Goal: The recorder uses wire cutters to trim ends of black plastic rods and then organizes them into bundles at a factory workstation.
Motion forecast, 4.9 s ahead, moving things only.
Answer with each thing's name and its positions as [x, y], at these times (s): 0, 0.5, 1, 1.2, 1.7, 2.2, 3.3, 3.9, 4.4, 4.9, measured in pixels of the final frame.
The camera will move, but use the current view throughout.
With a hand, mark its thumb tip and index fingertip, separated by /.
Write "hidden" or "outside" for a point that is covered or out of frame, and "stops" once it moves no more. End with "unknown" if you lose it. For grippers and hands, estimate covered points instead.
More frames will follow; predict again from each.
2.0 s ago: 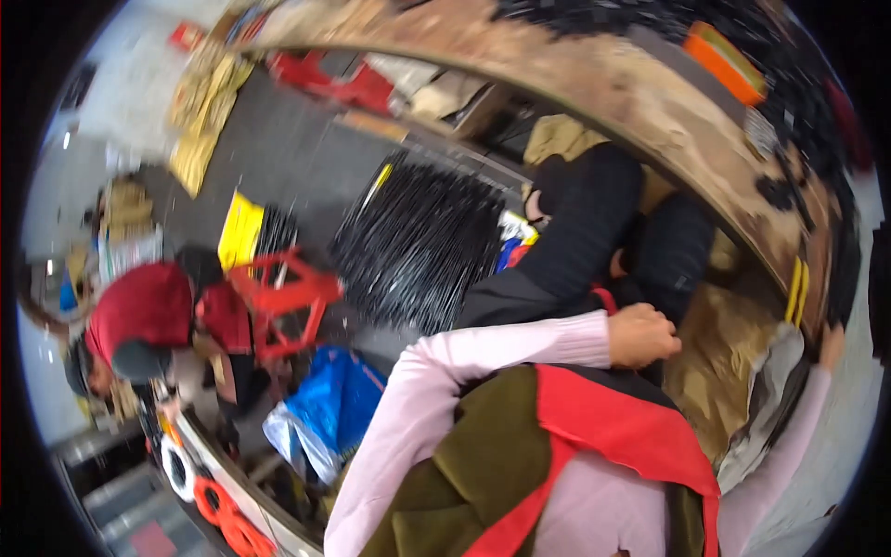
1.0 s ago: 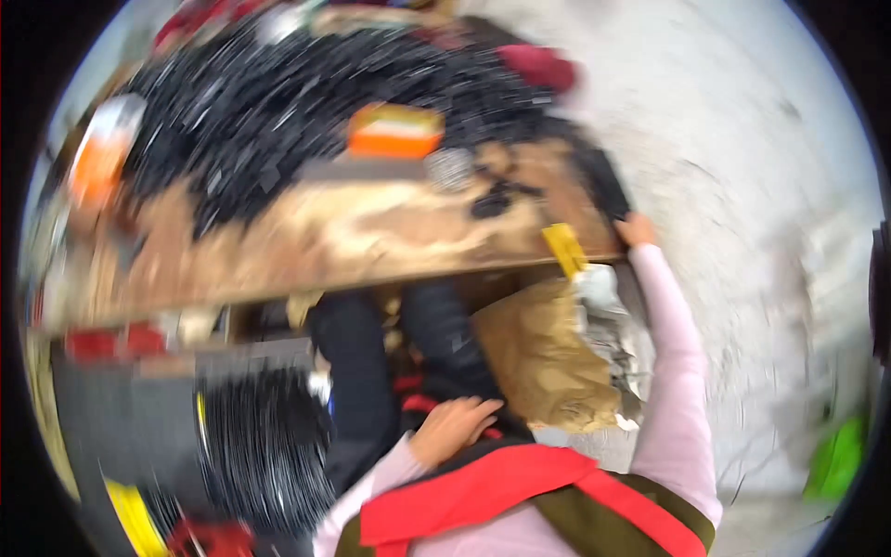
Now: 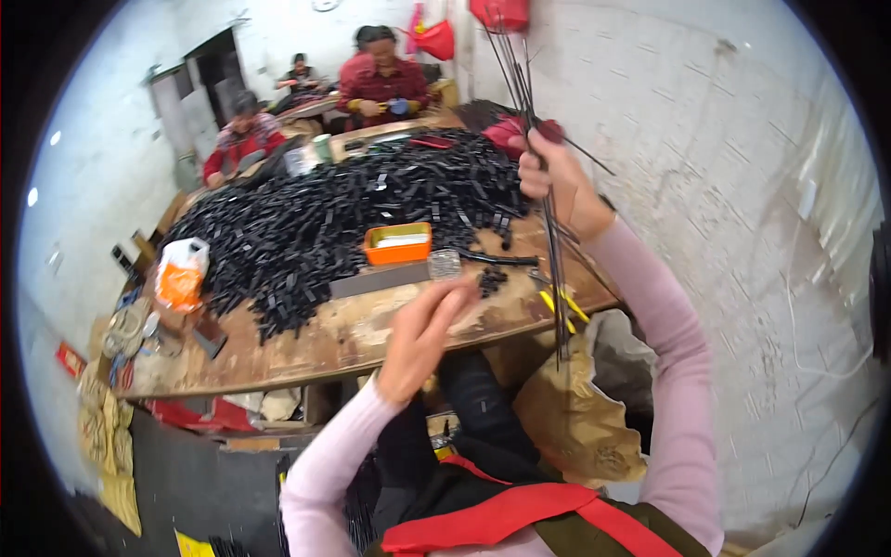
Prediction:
bundle of thin black rods: [543, 188] [298, 285] [394, 265] [413, 254] [403, 236] [342, 276] [233, 309] [290, 324] [328, 331] [360, 327]
left hand: [469, 309]/[480, 297] [303, 291]/[324, 286] [392, 278]/[414, 271] [420, 267]/[440, 263] [416, 263]/[431, 260] [353, 311]/[370, 304] [216, 254]/[220, 263] [278, 314]/[305, 318] [311, 312]/[347, 306] [349, 319]/[384, 316]
right hand: [532, 133]/[519, 145] [534, 182]/[532, 185] [613, 284]/[615, 284] [618, 268]/[622, 270] [454, 218]/[450, 218] [321, 182]/[343, 190] [467, 124]/[461, 141] [295, 178]/[304, 180] [306, 189]/[295, 213] [336, 240]/[321, 249]

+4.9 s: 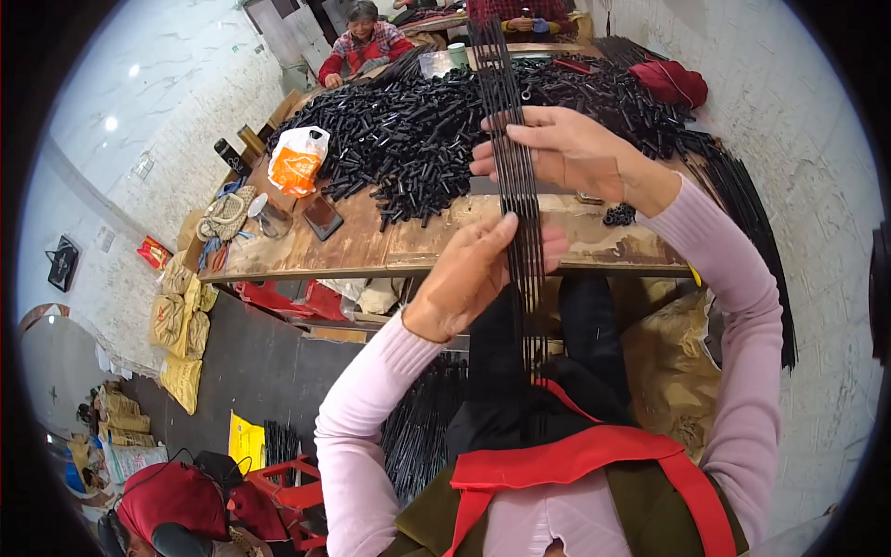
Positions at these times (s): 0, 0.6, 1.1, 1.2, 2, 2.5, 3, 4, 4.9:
bundle of thin black rods: [521, 216] [536, 220] [534, 239] [528, 229] [536, 213] [535, 193] [534, 205] [536, 208] [535, 223]
thin silver wire pin: hidden hidden hidden hidden hidden [539, 151] [540, 156] [549, 187] [544, 203]
left hand: [512, 204]/[545, 211] [531, 205]/[556, 211] [507, 173]/[544, 187] [481, 162]/[503, 162] [533, 233]/[535, 213] [549, 242]/[553, 207] [536, 207]/[538, 185] [540, 200]/[545, 186] [542, 248]/[539, 224]
right hand: [513, 120]/[489, 128] [515, 145]/[494, 152] [533, 293]/[523, 289] [524, 272]/[515, 269] [540, 261]/[530, 251] [551, 153]/[550, 150] [570, 166]/[552, 150] [586, 201]/[562, 174] [564, 180]/[542, 156]

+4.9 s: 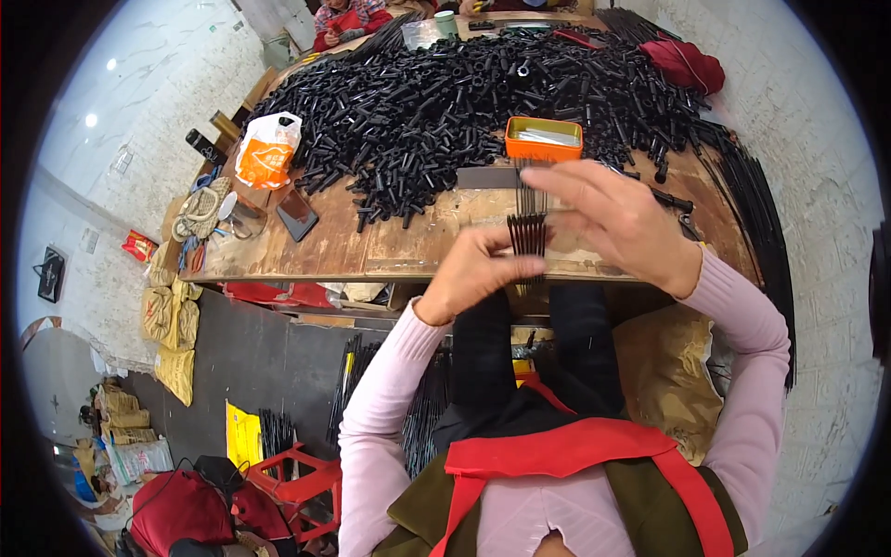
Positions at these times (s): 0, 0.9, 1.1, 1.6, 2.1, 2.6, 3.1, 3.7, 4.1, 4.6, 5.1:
bundle of thin black rods: [529, 237] [531, 234] [533, 235] [531, 238] [532, 236] [532, 235] [532, 234] [526, 277] stops
thin silver wire pin: [540, 213] [560, 304] [559, 306] [548, 304] [558, 298] [555, 295] [563, 292] [509, 419] stops
thin silver wire pin: hidden hidden hidden hidden hidden hidden [542, 134] [533, 167] [535, 171] [536, 172] [520, 172]
left hand: [536, 268]/[534, 237] [527, 275]/[559, 238] [526, 271]/[559, 239] [538, 281]/[556, 241] [544, 284]/[558, 239] [538, 297]/[558, 240] [531, 294]/[559, 240] [508, 283]/[552, 254] stops
right hand: [568, 200]/[542, 172] [553, 132]/[551, 127] [565, 171]/[550, 158] [566, 177]/[547, 162] [547, 164]/[542, 157] [560, 163]/[556, 158] [548, 136]/[547, 132] [562, 172]/[549, 162] [572, 178]/[552, 165] [563, 173]/[551, 165] [553, 170]/[546, 166]

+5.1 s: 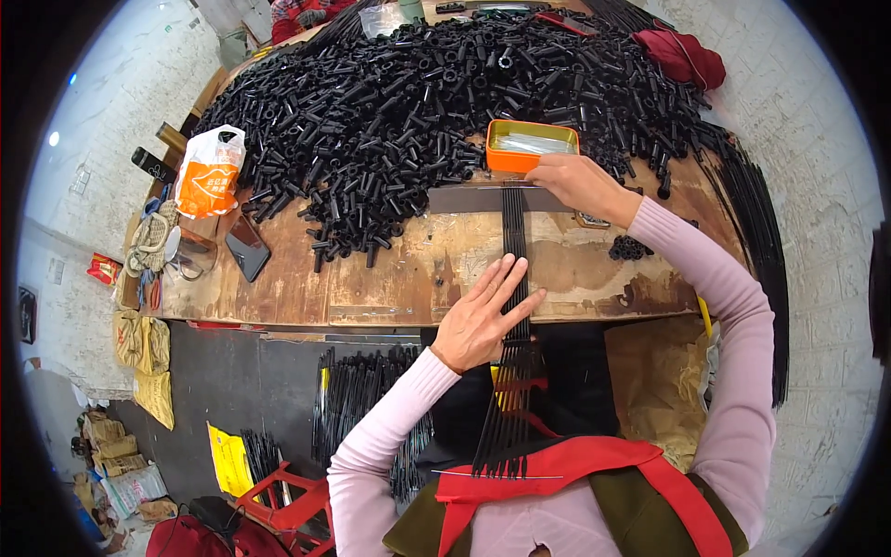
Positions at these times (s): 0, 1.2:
bundle of thin black rods: [515, 317] [637, 238]
left hand: [495, 322]/[546, 290] [531, 241]/[567, 274]
right hand: [543, 183]/[535, 178] [652, 170]/[604, 153]

